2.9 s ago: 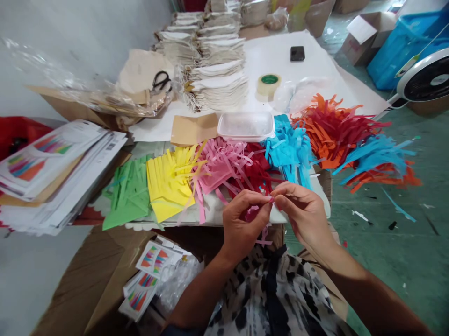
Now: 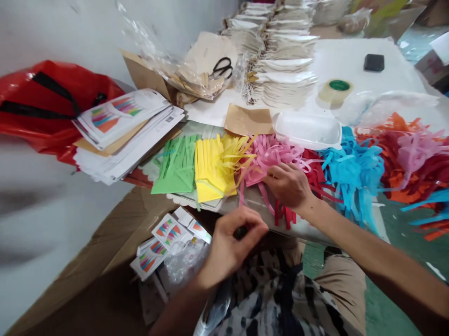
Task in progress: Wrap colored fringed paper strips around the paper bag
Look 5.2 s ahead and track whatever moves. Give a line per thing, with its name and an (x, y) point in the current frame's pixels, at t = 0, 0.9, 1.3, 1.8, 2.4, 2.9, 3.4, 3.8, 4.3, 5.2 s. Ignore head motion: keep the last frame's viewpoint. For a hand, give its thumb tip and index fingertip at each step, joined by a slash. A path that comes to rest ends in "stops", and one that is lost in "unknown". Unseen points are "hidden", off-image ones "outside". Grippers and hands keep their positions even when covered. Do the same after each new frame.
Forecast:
pink fringed tissue paper sheet: (267, 161) (267, 161) (267, 161) (261, 166) (258, 162) (290, 149) (389, 201) (404, 297) (352, 247) (334, 235)
left hand: (267, 227)/(264, 231) (245, 183)/(250, 180) (243, 185)/(249, 181) (244, 185)/(248, 182) (245, 180)/(248, 177) (239, 175)/(241, 181) (357, 252)/(360, 208) outside/(419, 317) (360, 243)/(358, 210) (328, 249)/(338, 244)
right hand: (265, 176)/(268, 186) outside unknown

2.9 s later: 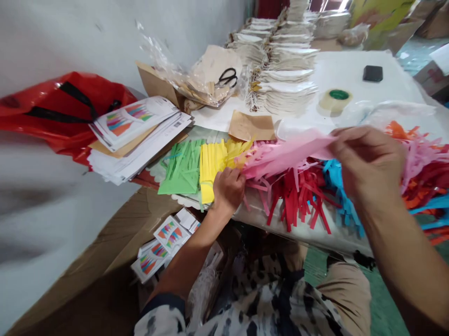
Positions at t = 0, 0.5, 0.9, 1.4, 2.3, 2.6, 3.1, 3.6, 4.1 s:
pink fringed tissue paper sheet: (291, 154) (411, 208) outside (391, 260) (352, 240) (346, 231) (340, 227) (347, 229) (372, 240)
left hand: (242, 178)/(243, 183) (350, 247)/(353, 206) (437, 325)/(409, 308) (356, 242)/(355, 212) (328, 251)/(338, 247) (318, 224)/(314, 224) (315, 218)/(308, 221) (330, 227)/(345, 225) (331, 240)/(354, 244)
right hand: (335, 141)/(334, 143) (423, 261)/outside outside (422, 269)/(415, 272) (364, 266)/(348, 250) (365, 239)/(358, 242) (353, 231)/(355, 240) (350, 230)/(354, 236) (420, 277)/(397, 249)

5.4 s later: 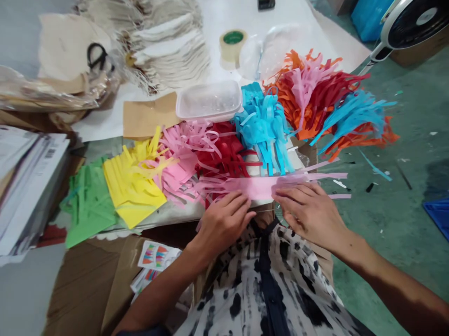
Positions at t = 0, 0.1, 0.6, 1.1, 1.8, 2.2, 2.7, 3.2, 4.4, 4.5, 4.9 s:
pink fringed tissue paper sheet: (260, 188) (257, 189) (265, 187) (268, 188) (265, 185) (261, 183) (260, 182) (246, 182) (262, 178) stops
left hand: (255, 213)/(255, 204) (249, 208)/(250, 206) (260, 197)/(261, 195) (265, 198)/(263, 191) (258, 193)/(262, 191) (245, 182)/(240, 189) (244, 180)/(240, 186) (209, 180)/(211, 176) (253, 181)/(249, 183) (250, 179)/(245, 182) (247, 178)/(242, 181)
right hand: (284, 208)/(272, 197) (284, 205)/(273, 194) (280, 200)/(272, 190) (279, 196)/(274, 192) (277, 194)/(276, 190) (279, 185)/(283, 188) (277, 181)/(282, 180) (277, 192)/(265, 184) (275, 178)/(279, 179) (275, 178)/(281, 180) (273, 174)/(282, 178)

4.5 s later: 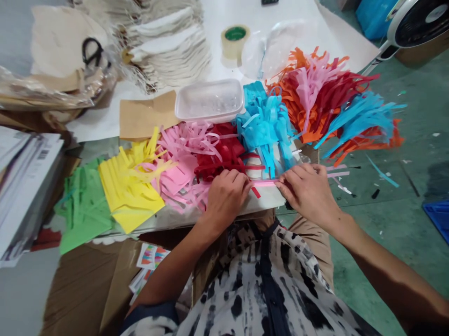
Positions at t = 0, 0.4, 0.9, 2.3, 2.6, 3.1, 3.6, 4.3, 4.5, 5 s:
pink fringed tissue paper sheet: (264, 183) (262, 183) (257, 184) (266, 180) (265, 181) (269, 206) (274, 220) (269, 254) (269, 247) (241, 234)
left hand: (252, 183)/(246, 186) (248, 182)/(243, 185) (236, 183)/(239, 186) (251, 180)/(251, 180) (256, 187)/(262, 185) (260, 219)/(269, 211) (270, 231)/(273, 225) (281, 237)/(272, 232) (277, 232)/(269, 232) (249, 205)/(243, 209)
right hand: (277, 183)/(284, 185) (276, 179)/(284, 183) (282, 190)/(272, 187) (283, 177)/(288, 176) (281, 187)/(271, 183) (279, 216)/(273, 209) (284, 222)/(277, 220) (279, 220)/(280, 224) (275, 220)/(276, 223) (243, 194)/(248, 201)

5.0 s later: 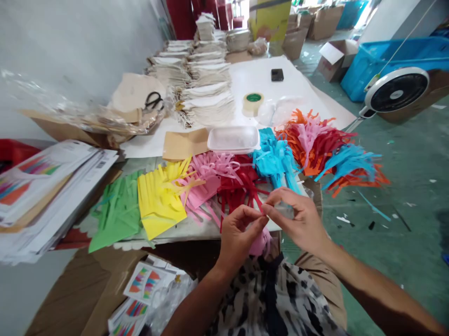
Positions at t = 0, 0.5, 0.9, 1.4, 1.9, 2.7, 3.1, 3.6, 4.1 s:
pink fringed tissue paper sheet: (260, 238) (237, 222) (228, 228) (235, 228) (233, 233) (240, 227) (248, 226) (267, 221) (296, 178)
left hand: (267, 216)/(260, 220) (235, 198)/(234, 197) (230, 206)/(232, 207) (241, 218)/(242, 221) (246, 221)/(247, 225) (254, 220)/(255, 222) (261, 222)/(262, 216) (278, 217)/(279, 215) (283, 206)/(282, 203)
right hand: (264, 205)/(266, 212) (246, 144)/(246, 141) (239, 141)/(239, 142) (242, 210)/(243, 215) (248, 220)/(247, 219) (258, 222)/(253, 210) (268, 213)/(267, 215) (282, 215)/(280, 215) (341, 138)/(337, 144)

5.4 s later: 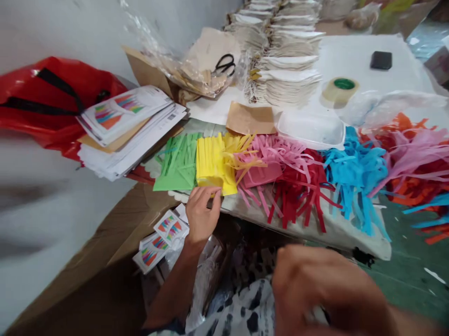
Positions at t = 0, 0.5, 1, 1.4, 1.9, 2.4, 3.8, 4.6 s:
yellow fringed tissue paper sheet: (216, 164) (216, 164) (216, 164) (215, 166) (214, 164) (214, 162) (216, 161) (217, 153)
left hand: (220, 193)/(223, 192) (194, 198)/(198, 197) (187, 203)/(191, 201) (187, 200)/(192, 195) (199, 191)/(202, 191) (200, 193)/(202, 189) (206, 190)/(211, 191) (201, 158)/(194, 159)

